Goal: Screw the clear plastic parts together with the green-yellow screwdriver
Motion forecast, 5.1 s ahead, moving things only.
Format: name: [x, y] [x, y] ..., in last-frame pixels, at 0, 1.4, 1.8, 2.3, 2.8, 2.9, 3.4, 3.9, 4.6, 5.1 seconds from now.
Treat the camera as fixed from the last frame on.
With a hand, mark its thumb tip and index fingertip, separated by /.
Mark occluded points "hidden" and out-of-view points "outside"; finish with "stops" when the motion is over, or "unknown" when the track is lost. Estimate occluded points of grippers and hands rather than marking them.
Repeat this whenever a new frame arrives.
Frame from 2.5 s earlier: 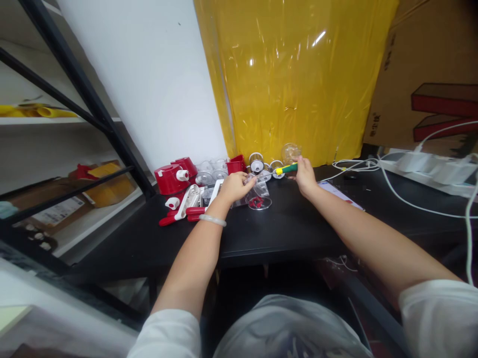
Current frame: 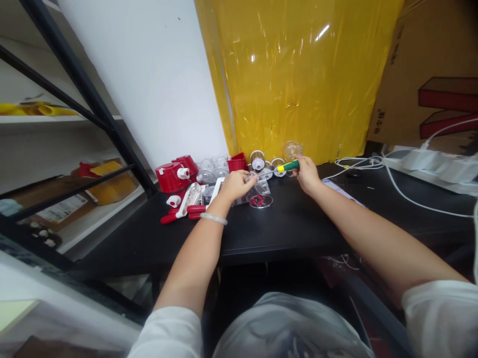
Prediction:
left hand: [257, 177]/[251, 187] [256, 177]/[251, 187] [256, 177]/[251, 187] [256, 177]/[251, 186] [256, 177]/[251, 187] [257, 177]/[251, 187] [256, 177]/[251, 187] [256, 177]/[251, 187] [256, 177]/[250, 188] [257, 178]/[248, 171]

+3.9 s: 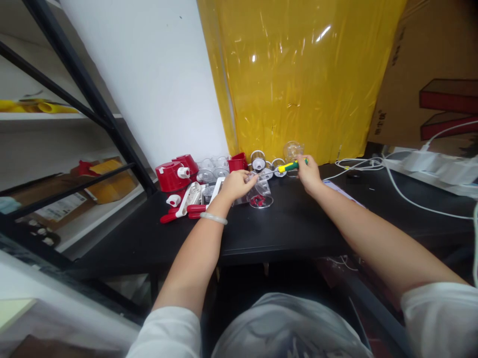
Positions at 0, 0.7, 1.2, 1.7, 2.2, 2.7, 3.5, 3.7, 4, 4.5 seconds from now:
left hand: [258, 177]/[252, 187] [258, 177]/[251, 188] [258, 178]/[249, 171] [272, 182]/[260, 176] [268, 182]/[259, 176] stops

